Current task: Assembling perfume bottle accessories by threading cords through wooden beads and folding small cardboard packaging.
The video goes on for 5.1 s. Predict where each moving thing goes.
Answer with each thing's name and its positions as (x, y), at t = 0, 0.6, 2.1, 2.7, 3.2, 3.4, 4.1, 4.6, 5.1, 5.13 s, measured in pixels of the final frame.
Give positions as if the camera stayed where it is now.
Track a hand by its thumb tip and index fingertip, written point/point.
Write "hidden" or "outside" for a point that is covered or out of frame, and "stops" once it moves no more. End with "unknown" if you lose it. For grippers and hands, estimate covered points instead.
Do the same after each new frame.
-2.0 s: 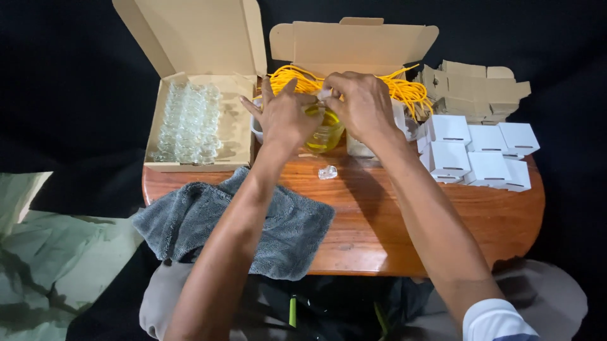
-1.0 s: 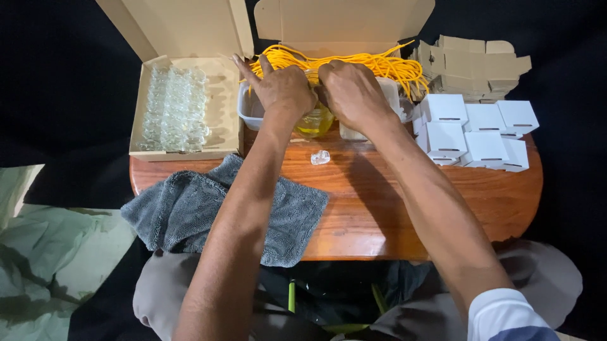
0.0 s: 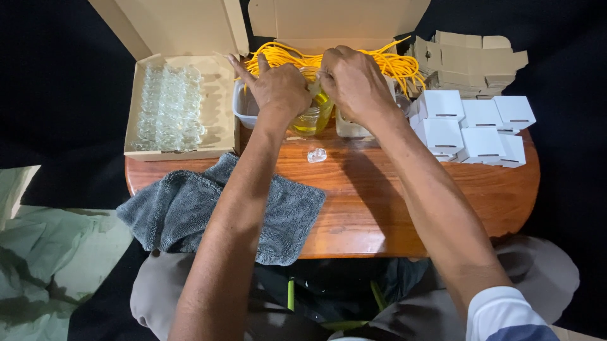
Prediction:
clear plastic syringe: (315, 87) (316, 83) (338, 70) (354, 65) (392, 145) (396, 151) (387, 155) (385, 157) stops
small clear glass bottle: (317, 155) (317, 155) (315, 156) (302, 155) (334, 173) (318, 165) (354, 189) stops
left hand: (293, 93)/(296, 101) (291, 94)/(296, 100) (321, 167)/(308, 144) (300, 162)/(302, 145) (341, 180)/(339, 168) (320, 168)/(322, 159) (359, 196)/(357, 182) stops
right hand: (326, 73)/(330, 74) (329, 65)/(333, 67) (335, 69)/(358, 17) (349, 61)/(399, 6) (393, 140)/(424, 103) (396, 148)/(425, 110) (385, 157)/(417, 116) (383, 158)/(414, 117) (381, 161)/(409, 119) (381, 161)/(408, 120)

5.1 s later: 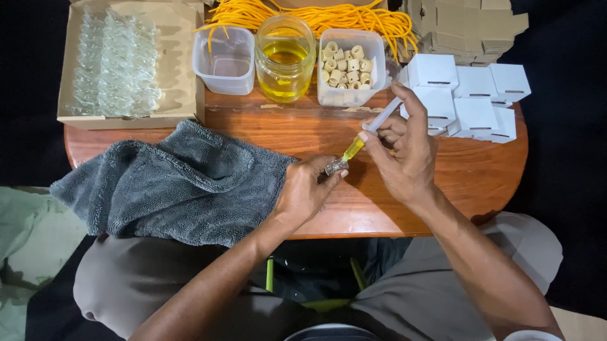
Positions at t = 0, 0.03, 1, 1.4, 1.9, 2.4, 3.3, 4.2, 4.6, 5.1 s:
right hand: (366, 133)/(401, 84) (366, 134)/(400, 85) (364, 138)/(394, 87) (364, 136)/(393, 86) (364, 137)/(390, 88) (365, 138)/(390, 88) (365, 137)/(391, 89) (366, 139)/(391, 89) (365, 140)/(388, 92) (366, 138)/(391, 88)

